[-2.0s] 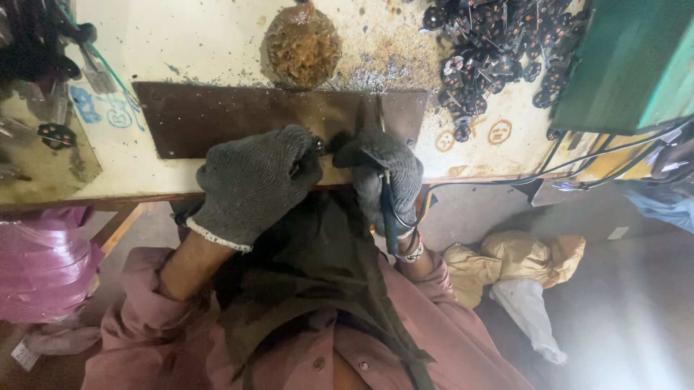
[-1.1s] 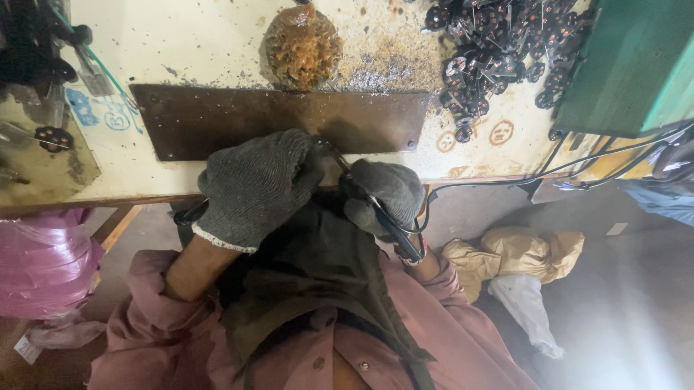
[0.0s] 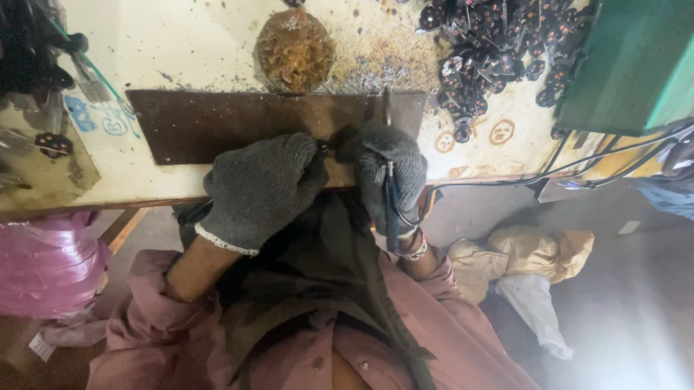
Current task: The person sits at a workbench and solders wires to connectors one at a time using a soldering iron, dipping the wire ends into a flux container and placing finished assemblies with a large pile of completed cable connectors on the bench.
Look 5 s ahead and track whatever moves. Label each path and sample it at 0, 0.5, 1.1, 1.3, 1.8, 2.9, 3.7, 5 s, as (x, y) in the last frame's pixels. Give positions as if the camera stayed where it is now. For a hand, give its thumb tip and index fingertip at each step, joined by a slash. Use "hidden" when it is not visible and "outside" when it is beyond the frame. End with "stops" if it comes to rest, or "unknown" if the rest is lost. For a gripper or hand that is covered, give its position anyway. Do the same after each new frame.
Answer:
soldering iron with blue handle: (390, 190) (392, 185) (381, 179) (387, 165) (381, 174) (388, 153) (381, 136) (453, 187)
black cable with colored wires and round connector: (320, 147) (319, 143) (334, 144) (327, 135) (316, 133) (321, 122) (322, 108) (309, 120)
left hand: (321, 160)/(308, 156) (321, 154)/(304, 155) (331, 132)/(313, 123) (327, 155)/(320, 120) (301, 150)/(302, 132) (315, 147)/(313, 131) (315, 138)/(311, 125) (310, 147)/(308, 131)
right hand: (352, 157)/(368, 139) (352, 150)/(357, 145) (330, 162)/(348, 139) (342, 139)/(363, 116) (332, 153)/(349, 128) (341, 133)/(358, 113) (341, 117)/(365, 88) (458, 166)/(400, 111)

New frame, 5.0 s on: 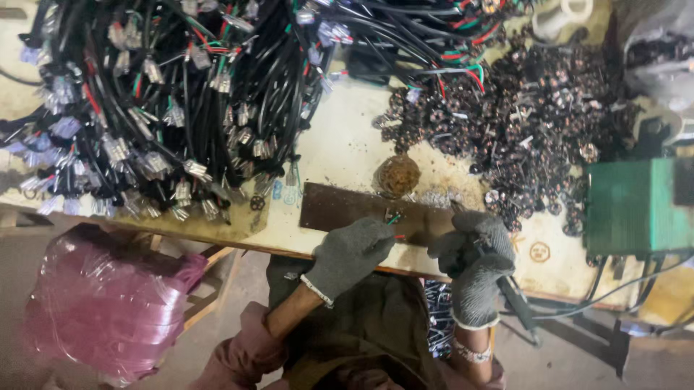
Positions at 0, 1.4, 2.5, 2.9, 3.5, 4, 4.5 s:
soldering iron with blue handle: (501, 277) (434, 267) (448, 282) (442, 276) (418, 266) (420, 274) (423, 263)
black cable with colored wires and round connector: (390, 225) (387, 234) (373, 212) (373, 159) (384, 244) (389, 229) (393, 229)
left hand: (388, 244)/(388, 232) (388, 242)/(386, 235) (376, 223)/(371, 214) (379, 175)/(373, 170) (382, 255)/(379, 248) (380, 236)/(378, 226) (385, 233)/(384, 223)
right hand: (502, 252)/(456, 224) (401, 244)/(419, 232) (413, 249)/(418, 240) (417, 242)/(422, 235) (403, 247)/(409, 224) (397, 242)/(405, 224) (390, 241)/(411, 221)

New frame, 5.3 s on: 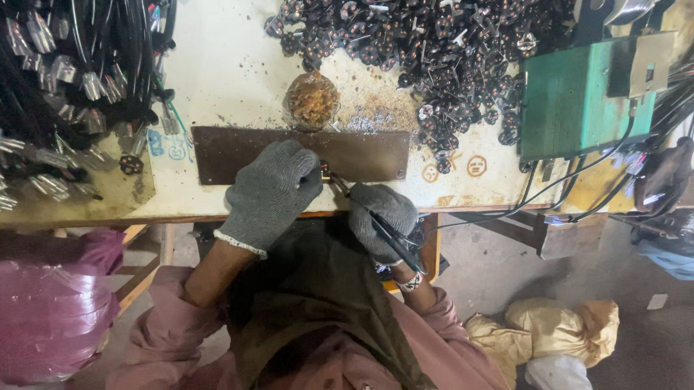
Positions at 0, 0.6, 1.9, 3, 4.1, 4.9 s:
soldering iron with blue handle: (380, 224) (371, 226) (370, 221) (381, 217) (378, 181) (389, 209)
black cable with colored wires and round connector: (323, 173) (322, 170) (323, 169) (323, 164) (301, 161) (321, 171)
left hand: (316, 173)/(310, 170) (318, 177)/(313, 176) (315, 174)/(312, 170) (317, 170)/(313, 168) (293, 162)/(286, 162) (312, 174)/(310, 168)
right hand: (353, 208)/(353, 192) (345, 208)/(349, 197) (344, 210)/(348, 195) (349, 194)/(348, 186) (379, 161)/(371, 135) (365, 175)/(363, 180)

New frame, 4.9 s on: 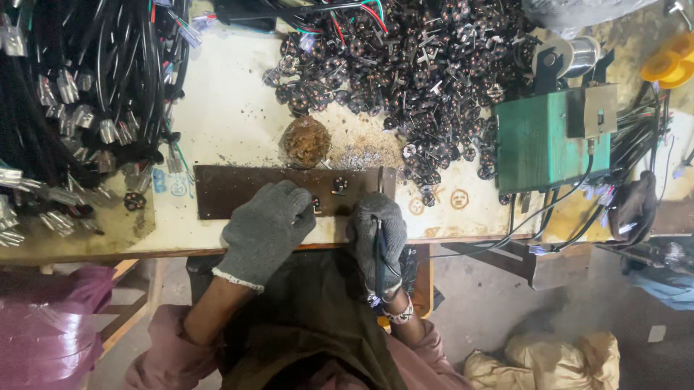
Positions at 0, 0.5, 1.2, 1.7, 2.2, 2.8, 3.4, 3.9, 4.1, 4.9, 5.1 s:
soldering iron with blue handle: (380, 241) (359, 233) (351, 236) (389, 176) (373, 218) (407, 246) (360, 253) (368, 260) (363, 258) (373, 261) (373, 258)
black cable with colored wires and round connector: (314, 205) (315, 204) (301, 215) hidden hidden hidden hidden hidden hidden hidden hidden
black cable with red and green wires: hidden hidden hidden hidden hidden (324, 240) (303, 238) (300, 242) (310, 240) (312, 245) (315, 243)
left hand: (305, 207)/(303, 202) (306, 211)/(303, 208) (292, 238)/(290, 212) (439, 238)/(452, 192) (29, 131)/(12, 102) (294, 274)/(299, 256) (293, 251)/(291, 237) (290, 241)/(289, 229) (295, 263)/(297, 243) (303, 255)/(305, 246) (306, 250)/(308, 246)
right hand: (356, 208)/(354, 213) (344, 207)/(338, 204) (323, 214)/(336, 197) (361, 225)/(371, 205) (352, 200)/(353, 184) (358, 250)/(365, 230) (316, 249)/(329, 227) (313, 251)/(323, 240) (312, 248)/(320, 238) (322, 249)/(337, 230) (326, 245)/(341, 227)

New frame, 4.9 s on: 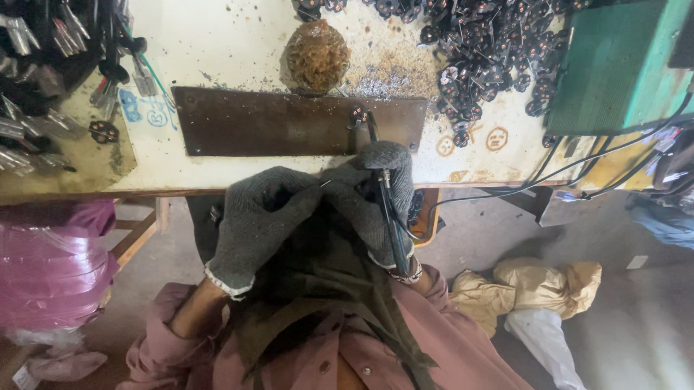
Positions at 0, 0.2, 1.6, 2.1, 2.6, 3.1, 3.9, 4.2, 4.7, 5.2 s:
soldering iron with blue handle: (387, 204) (387, 200) (379, 212) (373, 209) (371, 213) (371, 208) (401, 186) (396, 184) (351, 174) (353, 218)
black cable with red and green wires: (321, 184) (324, 181) (313, 141) (318, 138) (317, 138) (319, 140) (307, 144) (318, 138) (304, 156) (305, 147)
small round black connector: (358, 116) (358, 116) (358, 116) (358, 116) (358, 116) (358, 116) (311, 142) (320, 136) (316, 139) (313, 133)
left hand: (311, 195)/(313, 185) (315, 190)/(317, 186) (310, 153)/(306, 148) (316, 151)/(308, 146) (314, 146)/(307, 147) (317, 158)/(307, 155) (306, 150)/(302, 147) (316, 147)/(310, 136) (311, 144)/(296, 156) (309, 139)/(300, 144)
right hand: (332, 188)/(350, 168) (336, 183)/(354, 164) (351, 197)/(356, 178) (344, 192)/(349, 179) (344, 187)/(343, 179) (343, 182)/(348, 171) (393, 192)/(392, 167) (369, 152)/(372, 133) (333, 149)/(343, 130) (322, 185)/(341, 175)

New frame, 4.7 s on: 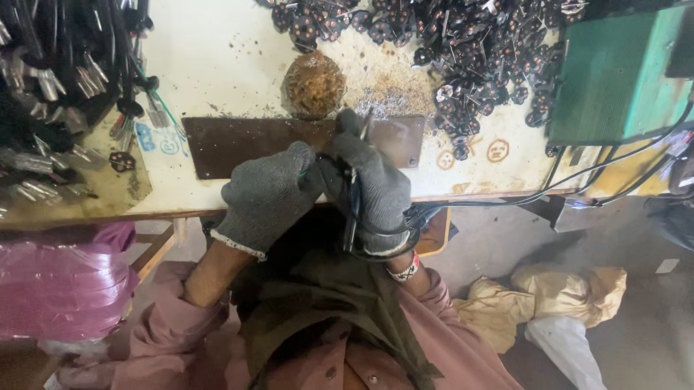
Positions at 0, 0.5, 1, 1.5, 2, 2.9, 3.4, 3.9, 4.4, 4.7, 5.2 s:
soldering iron with blue handle: (355, 190) (357, 233) (386, 208) (372, 227) (391, 211) (362, 198) (367, 200) (363, 197) (362, 191) (362, 193) (383, 221)
black cable with red and green wires: (308, 173) (308, 165) (312, 177) (314, 182) (322, 182) (319, 182) (321, 171) (320, 163) stops
small round black connector: (319, 158) (315, 152) (311, 160) (319, 178) (318, 169) (317, 164) (322, 157) stops
left hand: (315, 161)/(301, 174) (313, 158)/(304, 163) (305, 195)/(305, 186) (306, 201)/(305, 200) (318, 203)/(316, 195) (310, 195)/(309, 183) (309, 181)/(317, 169) (313, 168)/(310, 161) (316, 163)/(310, 163) (314, 162)/(310, 162) (318, 166)/(310, 164)
right hand: (336, 165)/(345, 148) (326, 201)/(344, 191) (339, 193)/(335, 182) (351, 202)/(338, 191) (390, 208)/(373, 170) (326, 182)/(336, 163) (335, 177)/(349, 155) (328, 181)/(344, 156) (324, 177)/(342, 150) (327, 175)/(343, 147) (353, 204)/(353, 190)

